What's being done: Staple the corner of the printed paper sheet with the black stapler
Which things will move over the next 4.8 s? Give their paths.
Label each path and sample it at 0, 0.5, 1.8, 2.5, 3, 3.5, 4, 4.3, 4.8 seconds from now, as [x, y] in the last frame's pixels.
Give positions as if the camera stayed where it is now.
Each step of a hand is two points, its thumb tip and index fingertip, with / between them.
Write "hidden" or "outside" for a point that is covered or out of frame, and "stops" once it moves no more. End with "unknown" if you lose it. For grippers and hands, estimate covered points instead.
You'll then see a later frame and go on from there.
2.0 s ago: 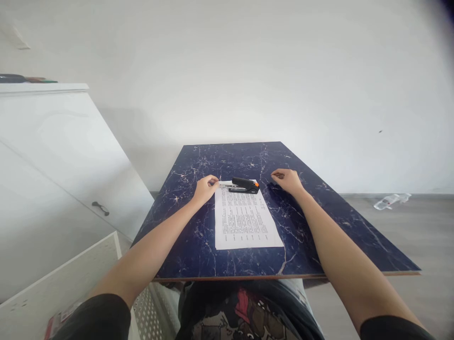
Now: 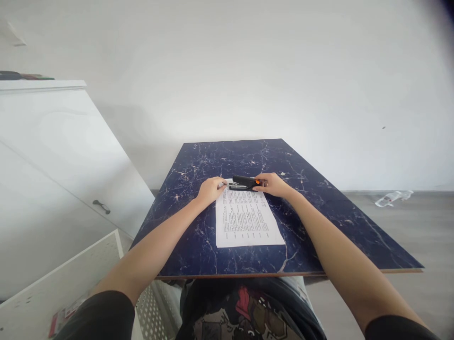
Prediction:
black stapler with orange button: [245, 184] [245, 184] [245, 182] [279, 184] [313, 188] stops
printed paper sheet: [245, 212] [245, 212] [245, 212] [284, 215] [316, 219] [322, 220] stops
left hand: [225, 187]/[228, 184] [227, 187]/[229, 180] [228, 183]/[225, 180] [225, 190]/[227, 190] [226, 189]/[228, 191] [227, 198]/[223, 201] [228, 201]/[225, 205] stops
right hand: [254, 188]/[254, 183] [254, 188]/[254, 183] [247, 189]/[244, 179] [284, 190]/[282, 185] [313, 193]/[313, 188] [248, 181]/[250, 185] [230, 195]/[228, 195] stops

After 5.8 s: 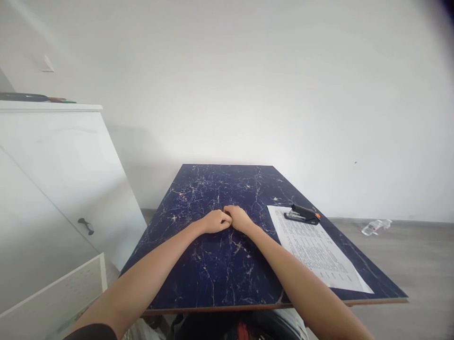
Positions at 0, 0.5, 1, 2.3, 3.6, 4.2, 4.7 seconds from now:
black stapler with orange button: [303, 214] [303, 214] [303, 214] [241, 208] [201, 211] stops
printed paper sheet: [314, 246] [314, 246] [314, 246] [238, 241] [194, 243] stops
left hand: [226, 224]/[223, 229] [226, 225]/[222, 229] [227, 223]/[223, 228] [232, 223]/[232, 229] outside outside unknown
right hand: [228, 218]/[226, 218] [233, 236]/[232, 239] [319, 202]/[315, 202] [239, 212]/[240, 205] [254, 196]/[251, 194] [198, 200]/[195, 197] [198, 199]/[194, 196]

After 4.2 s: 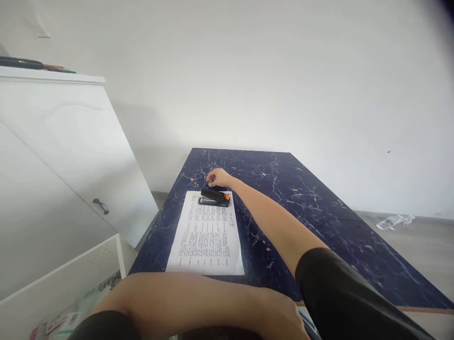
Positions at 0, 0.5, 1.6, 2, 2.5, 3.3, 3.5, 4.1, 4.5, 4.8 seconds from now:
black stapler with orange button: [214, 197] [214, 197] [214, 197] [214, 197] [214, 197] [211, 197] [211, 196] [246, 199] [265, 199] [265, 205]
printed paper sheet: [207, 230] [207, 230] [207, 230] [207, 230] [207, 230] [207, 230] [208, 230] [250, 234] [266, 234] [265, 239]
right hand: [210, 186]/[208, 183] [211, 186]/[207, 182] [254, 218]/[264, 223] [254, 218]/[264, 223] [252, 217]/[263, 222] [211, 201]/[213, 196] [211, 201]/[213, 196] [247, 203]/[247, 199] [267, 203]/[266, 197] [267, 208]/[267, 204]

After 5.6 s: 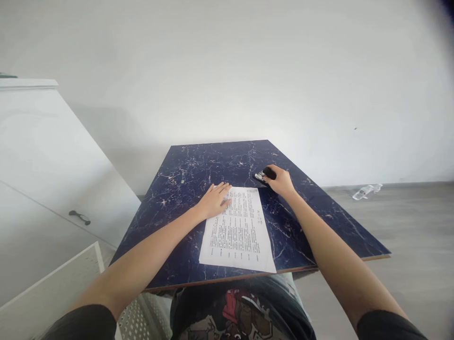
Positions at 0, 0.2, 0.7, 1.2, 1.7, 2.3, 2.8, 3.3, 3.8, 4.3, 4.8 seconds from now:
black stapler with orange button: [267, 176] [265, 178] [260, 184] [258, 184] [256, 186] [253, 186] stops
printed paper sheet: [236, 228] [237, 232] [236, 233] [234, 234] [234, 233] [231, 235] [232, 235] [237, 238] stops
left hand: [230, 199]/[232, 187] [227, 200]/[227, 188] [223, 200]/[231, 191] [223, 201]/[230, 195] [223, 200]/[230, 195] [231, 202]/[240, 195] [240, 208]/[249, 200] [241, 207]/[247, 199] [237, 206]/[247, 198] stops
right hand: [265, 177]/[264, 170] [265, 179]/[261, 172] [262, 186]/[253, 181] [258, 188]/[249, 181] [258, 189]/[247, 184] [252, 190]/[243, 182] [249, 190]/[241, 184] [247, 188]/[242, 183] [244, 186]/[239, 184] [245, 170]/[242, 175] [242, 171]/[240, 177]

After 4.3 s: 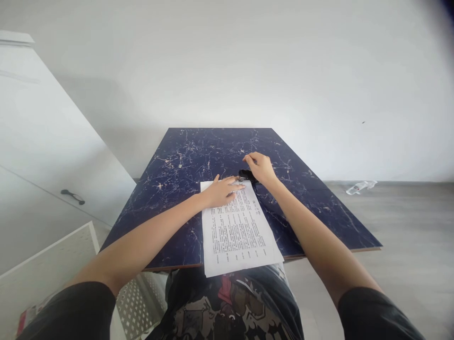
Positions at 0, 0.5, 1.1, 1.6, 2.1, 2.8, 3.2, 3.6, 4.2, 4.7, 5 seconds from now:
black stapler with orange button: [249, 176] [249, 173] [249, 173] [251, 174] [253, 176] [249, 174] [252, 175] [263, 168] [260, 166] [232, 170] [230, 174]
printed paper sheet: [235, 225] [235, 225] [235, 225] [235, 225] [235, 225] [235, 225] [235, 225] [235, 225] [234, 223] [239, 221] [234, 214]
left hand: [235, 193]/[247, 186] [235, 193]/[246, 187] [235, 193]/[247, 187] [236, 193]/[248, 187] [236, 194]/[245, 189] [235, 193]/[247, 188] [235, 193]/[246, 187] [236, 194]/[247, 188] [234, 191]/[243, 186] [240, 205]/[242, 192] [235, 199]/[238, 191]
right hand: [247, 157]/[243, 162] [243, 158]/[240, 164] [242, 158]/[241, 164] [242, 159]/[241, 164] [240, 163]/[238, 164] [244, 154]/[242, 162] [252, 181]/[248, 178] [264, 173]/[260, 167] [259, 170]/[255, 162] [234, 173]/[225, 165] [232, 177]/[222, 170]

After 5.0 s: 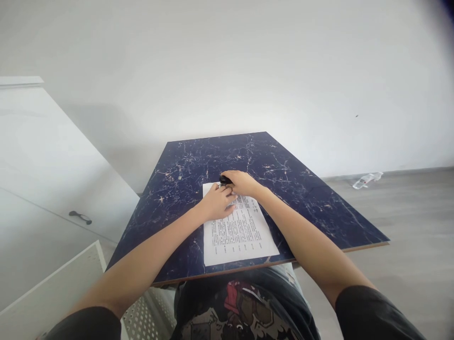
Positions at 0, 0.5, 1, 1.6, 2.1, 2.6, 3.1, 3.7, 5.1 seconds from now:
black stapler with orange button: [228, 181] [233, 182] [233, 182] [232, 182] [229, 182] [229, 183] [232, 170] [223, 178] [227, 183]
left hand: [235, 206]/[237, 198] [213, 183]/[215, 188] [206, 186]/[211, 185] [203, 176]/[212, 179] [207, 178]/[212, 179] [209, 185]/[213, 180] [194, 173]/[203, 171] [204, 174]/[208, 174] [219, 187]/[218, 175]
right hand: [230, 184]/[220, 178] [241, 165]/[238, 170] [242, 169]/[243, 179] [243, 172]/[244, 176] [228, 179]/[231, 180] [232, 190]/[232, 185] [231, 175]/[232, 169] [228, 179]/[219, 181] [219, 188]/[217, 178]

